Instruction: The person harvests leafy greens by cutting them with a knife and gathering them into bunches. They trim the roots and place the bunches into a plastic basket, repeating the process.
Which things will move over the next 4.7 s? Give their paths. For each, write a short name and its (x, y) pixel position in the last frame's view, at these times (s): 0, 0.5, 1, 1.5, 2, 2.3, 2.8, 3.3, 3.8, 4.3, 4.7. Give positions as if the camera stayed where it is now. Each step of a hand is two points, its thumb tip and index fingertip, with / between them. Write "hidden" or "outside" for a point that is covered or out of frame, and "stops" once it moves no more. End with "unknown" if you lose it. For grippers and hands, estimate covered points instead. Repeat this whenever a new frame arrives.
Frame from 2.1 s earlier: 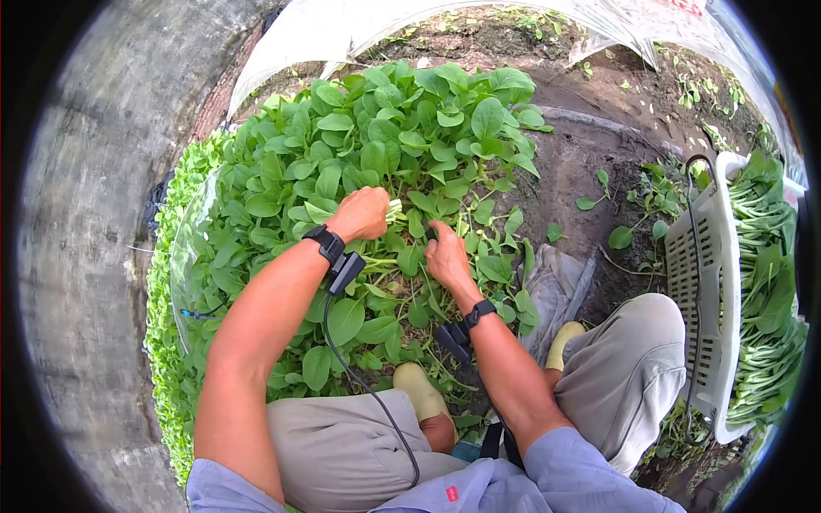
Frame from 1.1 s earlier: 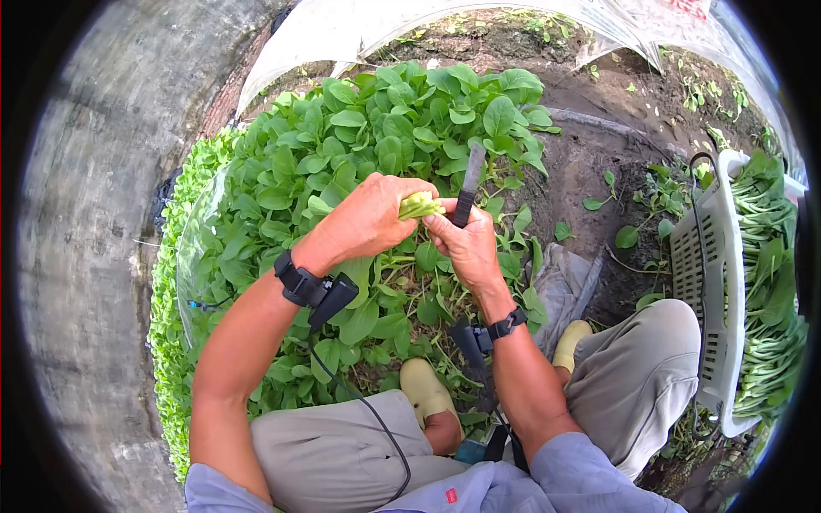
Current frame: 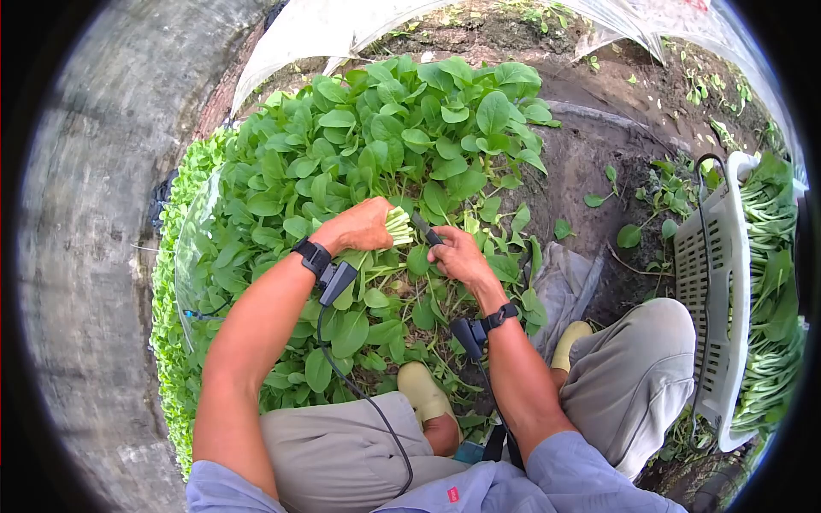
black-handled knife: (426, 231) (423, 230) (443, 227) (431, 250) (423, 282) (422, 285) (425, 301) (425, 281) (439, 248) (433, 245) (413, 282)
bunch of leafy greens: (377, 233) (363, 254) (361, 260) (386, 268) (386, 269) (390, 274) (387, 306) (378, 298) (354, 282) (346, 250) (352, 284)
left hand: (389, 242)/(391, 234) (382, 257)/(393, 243) (383, 258)/(390, 249) (397, 285)/(395, 271) (385, 273)/(385, 270) (402, 288)/(404, 276) (387, 313)/(385, 306) (382, 316)/(383, 304) (384, 285)/(389, 265) (369, 244)/(377, 226) (344, 290)/(345, 284)
right hand: (434, 251)/(429, 235) (422, 244)/(421, 246) (438, 244)/(439, 240) (435, 266)/(437, 269) (431, 290)/(426, 269) (427, 298)/(418, 281) (439, 315)/(422, 300) (425, 312)/(421, 303) (408, 275)/(405, 271) (436, 268)/(434, 254) (421, 293)/(411, 272)

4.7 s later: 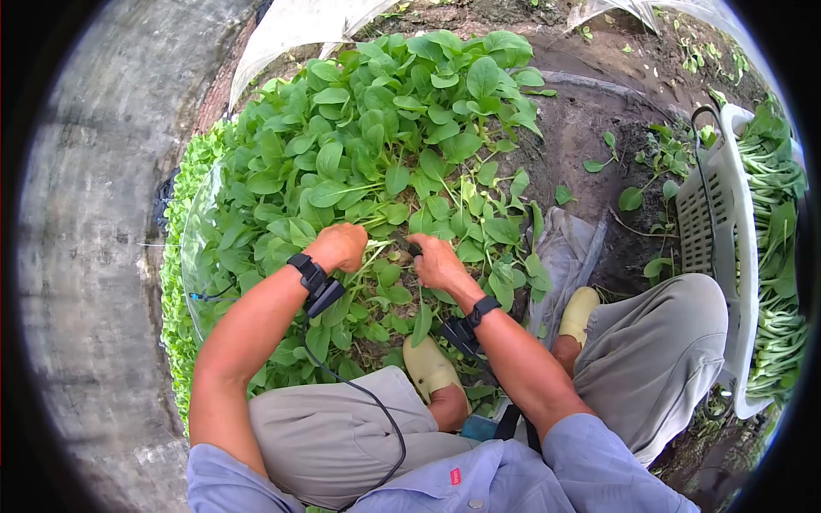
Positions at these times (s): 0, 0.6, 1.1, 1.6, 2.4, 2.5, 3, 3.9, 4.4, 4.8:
black-handled knife: (413, 249) (413, 245) (398, 187) (416, 177) (432, 212) (421, 215) (415, 213) (430, 229) (409, 210) (445, 182)
bunch of leafy greens: (353, 254) (339, 250) (297, 244) (327, 267) (321, 229) (350, 232) (339, 222) (349, 222) (341, 223) (334, 225)
left hand: (345, 260)/(345, 255) (336, 264)/(332, 252) (325, 239)/(335, 212) (356, 249)/(364, 223) (352, 225)/(349, 215) (372, 235)/(373, 222) (353, 226)/(354, 221) (357, 231)/(368, 186) (356, 223)/(358, 216) (345, 232)/(347, 218)
right hand: (422, 259)/(411, 239) (407, 269)/(400, 255) (371, 225)/(374, 221) (366, 218)/(370, 221) (432, 230)/(434, 218) (428, 231)/(428, 216) (419, 224)/(417, 208) (442, 237)/(430, 225) (414, 220)/(408, 206) (464, 197)/(455, 187)

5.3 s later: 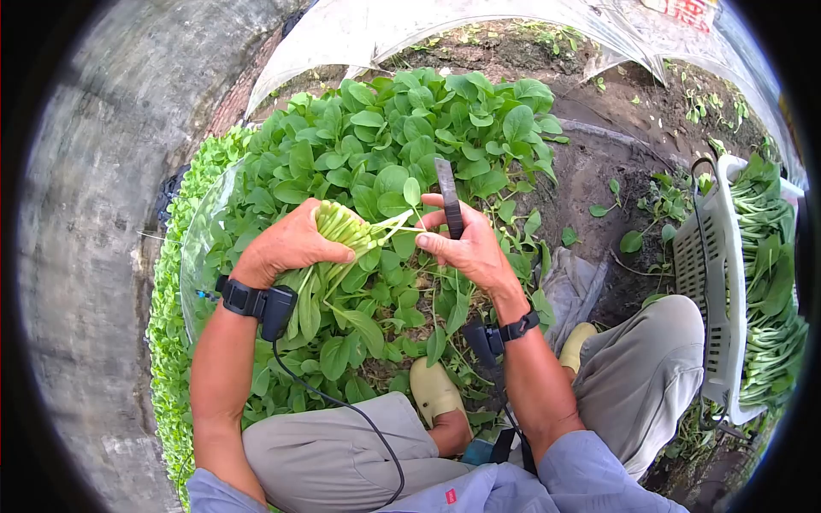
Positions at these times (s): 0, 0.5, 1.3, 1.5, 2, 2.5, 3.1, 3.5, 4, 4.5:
black-handled knife: (450, 200) (502, 213) (477, 211) (503, 194) (494, 216) (514, 193) (433, 314) (406, 288) (398, 293) (405, 301)
bunch of leafy greens: (326, 259) (350, 265) (370, 266) (362, 256) (380, 280) (344, 256) (363, 295) (352, 293) (349, 298) (342, 300)
left hand: (355, 259)/(363, 232) (375, 265)/(383, 254) (394, 264)/(403, 247) (397, 254)/(405, 234) (418, 263)/(436, 224) (364, 231)/(382, 199) (378, 304)/(388, 289) (360, 297)/(356, 286) (356, 306)/(349, 296) (340, 304)/(341, 296)
right hand: (425, 236)/(426, 204) (464, 223)/(468, 218) (445, 226)/(444, 231) (469, 210)/(469, 213) (436, 237)/(437, 220) (484, 219)/(488, 214) (444, 310)/(428, 298) (419, 298)/(406, 284) (413, 304)/(400, 290) (418, 313)/(406, 304)

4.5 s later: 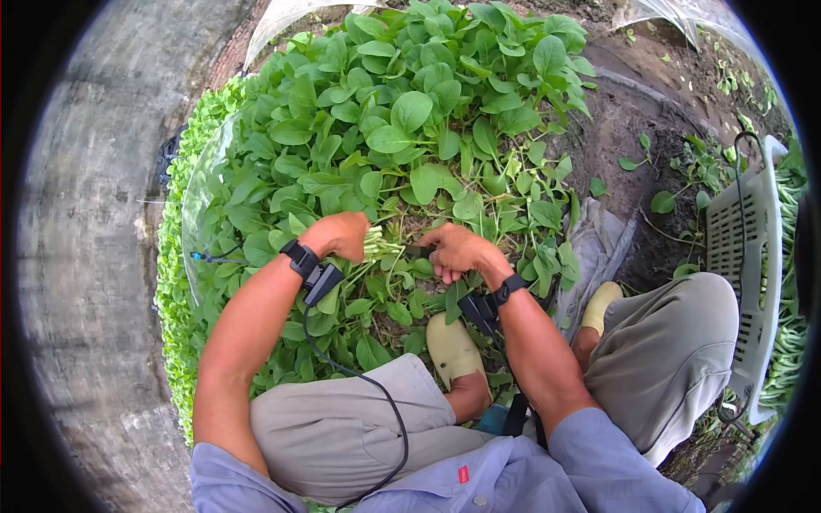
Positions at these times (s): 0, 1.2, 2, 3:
black-handled knife: (422, 250) (548, 146) (480, 209) (312, 191)
bunch of leafy greens: (351, 250) (310, 253) (354, 255) (268, 193)
left hand: (350, 256)/(350, 246) (370, 250)/(400, 190) (403, 249)/(413, 221) (226, 78)/(261, 56)
right hand: (437, 264)/(424, 253) (495, 160)/(494, 166) (471, 219)/(468, 195) (281, 282)/(318, 40)

